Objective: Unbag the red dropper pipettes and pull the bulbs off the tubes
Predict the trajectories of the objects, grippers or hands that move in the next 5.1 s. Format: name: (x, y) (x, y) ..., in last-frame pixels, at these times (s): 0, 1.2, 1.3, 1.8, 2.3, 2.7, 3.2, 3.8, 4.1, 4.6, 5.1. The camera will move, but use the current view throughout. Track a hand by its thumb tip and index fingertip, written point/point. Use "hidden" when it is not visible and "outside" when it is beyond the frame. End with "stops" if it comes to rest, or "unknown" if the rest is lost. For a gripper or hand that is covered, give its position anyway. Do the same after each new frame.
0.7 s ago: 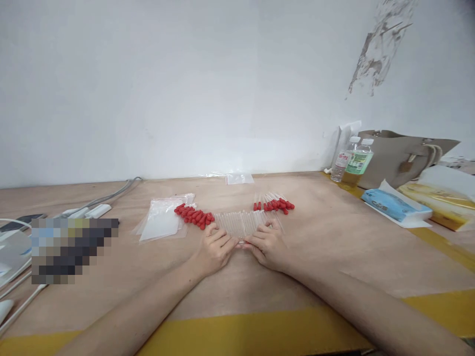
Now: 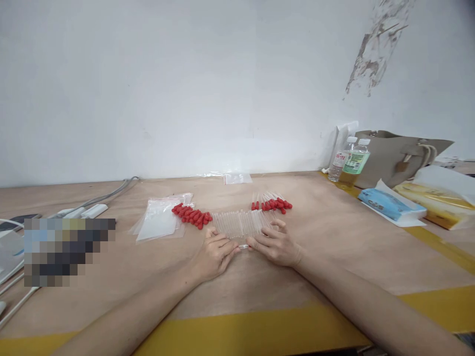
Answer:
red rubber pipette bulb: (250, 247) (280, 212) (277, 212) hidden hidden hidden hidden hidden hidden hidden hidden
clear pipette tube: (241, 247) (217, 219) (218, 220) hidden hidden hidden hidden hidden hidden hidden hidden
red rubber pipette bulb: hidden hidden hidden hidden (274, 194) (248, 230) (244, 237) (246, 242) (248, 241) (288, 209) (278, 215)
clear pipette tube: hidden hidden hidden hidden hidden (233, 231) (238, 238) (238, 243) (237, 241) (214, 214) (218, 220)
left hand: (236, 249)/(237, 251) (214, 224)/(218, 225) (217, 226)/(219, 228) (225, 240)/(225, 229) (217, 235)/(221, 226) (226, 233)/(231, 224) (238, 240)/(240, 236) (233, 243)/(232, 247) (225, 240)/(226, 244) (208, 221)/(216, 212) (215, 228)/(221, 219)
right hand: (254, 245)/(247, 244) (281, 215)/(278, 216) (278, 214)/(276, 215) (276, 207)/(276, 203) (274, 194)/(272, 192) (254, 231)/(247, 227) (245, 237)/(244, 237) (247, 242)/(247, 241) (259, 240)/(249, 239) (285, 210)/(282, 204) (280, 210)/(280, 212)

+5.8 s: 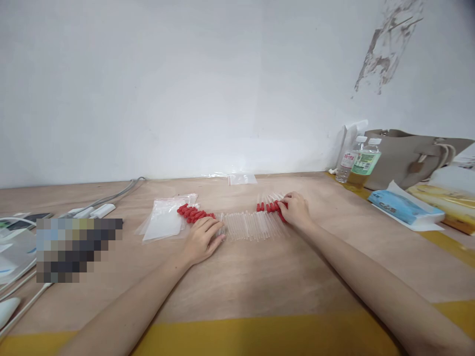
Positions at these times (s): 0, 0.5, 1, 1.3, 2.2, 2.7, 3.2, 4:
red rubber pipette bulb: (283, 203) (254, 229) (251, 236) (252, 240) (258, 241) (300, 207) (292, 212) hidden
clear pipette tube: hidden (240, 227) (243, 236) (244, 240) (246, 243) (228, 213) (228, 224) hidden
left hand: (222, 236)/(226, 225) (231, 232)/(240, 223) (239, 237)/(243, 234) (241, 240)/(239, 241) (237, 242)/(235, 248) (222, 221)/(229, 215) (232, 229)/(233, 224) (233, 240)/(234, 224)
right hand: (281, 201)/(279, 205) (263, 228)/(257, 226) (251, 238)/(249, 236) (252, 241)/(252, 240) (266, 235)/(259, 236) (296, 210)/(294, 203) (293, 214)/(290, 215) (290, 215)/(289, 218)

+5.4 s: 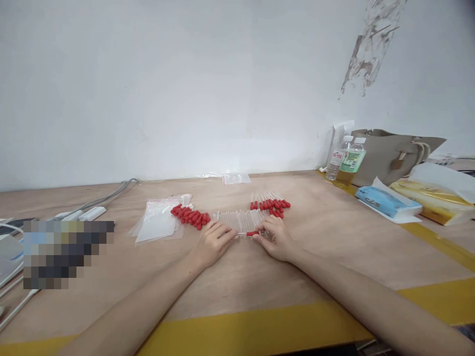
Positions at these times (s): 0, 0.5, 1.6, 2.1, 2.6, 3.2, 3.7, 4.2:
red rubber pipette bulb: (252, 233) (247, 237) (292, 207) (286, 211) hidden hidden hidden hidden
clear pipette tube: (240, 234) (239, 237) (221, 217) (224, 224) hidden hidden hidden hidden
red rubber pipette bulb: hidden hidden hidden hidden hidden (280, 203) (259, 208) (250, 233)
clear pipette tube: hidden hidden hidden hidden hidden hidden (244, 205) (239, 233)
left hand: (234, 237)/(238, 234) (234, 237)/(234, 238) (218, 223)/(224, 221) (227, 231)/(230, 228) (225, 232)/(228, 229) (223, 231)/(227, 227) (221, 227)/(229, 216) (234, 232)/(240, 227)
right hand: (254, 236)/(255, 233) (248, 239)/(247, 237) (289, 210)/(290, 209) (287, 211)/(287, 214) (290, 210)/(287, 209) (278, 204)/(276, 205) (266, 210)/(263, 208) (247, 240)/(244, 228)

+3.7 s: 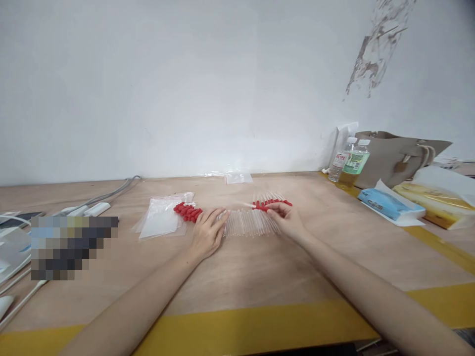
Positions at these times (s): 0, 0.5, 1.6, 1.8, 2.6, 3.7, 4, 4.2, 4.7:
red rubber pipette bulb: (262, 208) (252, 232) (252, 238) (260, 230) (282, 208) hidden hidden hidden hidden
clear pipette tube: (247, 205) (241, 231) (243, 238) (234, 228) (223, 217) hidden hidden hidden hidden
red rubber pipette bulb: hidden hidden hidden hidden hidden (280, 197) (259, 220) (249, 233) (245, 237)
clear pipette tube: hidden hidden hidden hidden hidden hidden (242, 214) (238, 232) (239, 238)
left hand: (224, 226)/(232, 215) (236, 230)/(242, 226) (237, 238)/(237, 240) (228, 231)/(230, 231) (221, 219)/(224, 220) (226, 229)/(228, 220) (229, 228)/(235, 216) (233, 233)/(239, 227) (239, 238)/(240, 240)
right hand: (268, 209)/(266, 208) (250, 239)/(246, 227) (259, 238)/(248, 236) (272, 219)/(265, 217) (283, 208)/(282, 208) (281, 196)/(281, 200) (265, 218)/(261, 217) (257, 233)/(253, 233) (246, 240)/(249, 239)

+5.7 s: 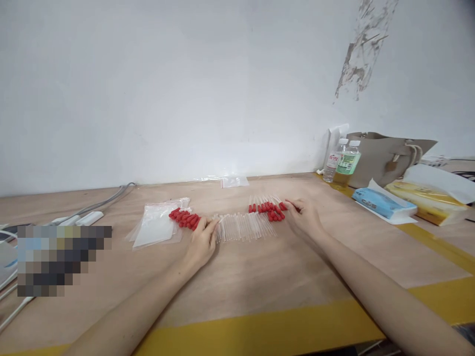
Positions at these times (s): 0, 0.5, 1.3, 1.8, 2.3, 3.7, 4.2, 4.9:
red rubber pipette bulb: hidden hidden (288, 205) (271, 208) (248, 237) (282, 205) (290, 211) hidden
clear pipette tube: hidden hidden hidden hidden (240, 235) (222, 215) (226, 224) hidden
left hand: (216, 229)/(222, 222) (227, 225)/(232, 226) (232, 232)/(233, 233) (231, 229)/(234, 216) (236, 238)/(239, 235) (216, 223)/(221, 216) (225, 226)/(229, 224) (231, 235)/(232, 226)
right hand: (287, 205)/(283, 203) (287, 214)/(287, 214) (284, 206)/(288, 207) (270, 210)/(270, 211) (244, 243)/(243, 234) (282, 206)/(277, 204) (291, 212)/(293, 211) (285, 206)/(289, 211)

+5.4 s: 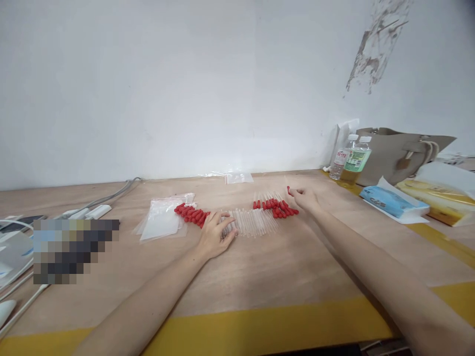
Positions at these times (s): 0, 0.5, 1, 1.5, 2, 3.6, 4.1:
red rubber pipette bulb: (289, 189) (262, 222) (253, 230) (250, 234) hidden hidden hidden
clear pipette tube: (286, 181) (243, 218) (244, 228) (244, 235) (233, 227) hidden hidden
red dropper pipette: hidden hidden hidden hidden hidden (291, 202) (287, 192)
left hand: (234, 229)/(236, 219) (233, 225)/(226, 204) (243, 230)/(245, 229) (243, 233)/(243, 235) (232, 229)/(232, 232) (233, 231)/(235, 228) (234, 232)/(236, 228)
right hand: (288, 192)/(290, 196) (267, 224)/(269, 227) (250, 234)/(249, 227) (254, 234)/(251, 231) (271, 219)/(268, 216) (286, 200)/(292, 206) (282, 189)/(285, 196)

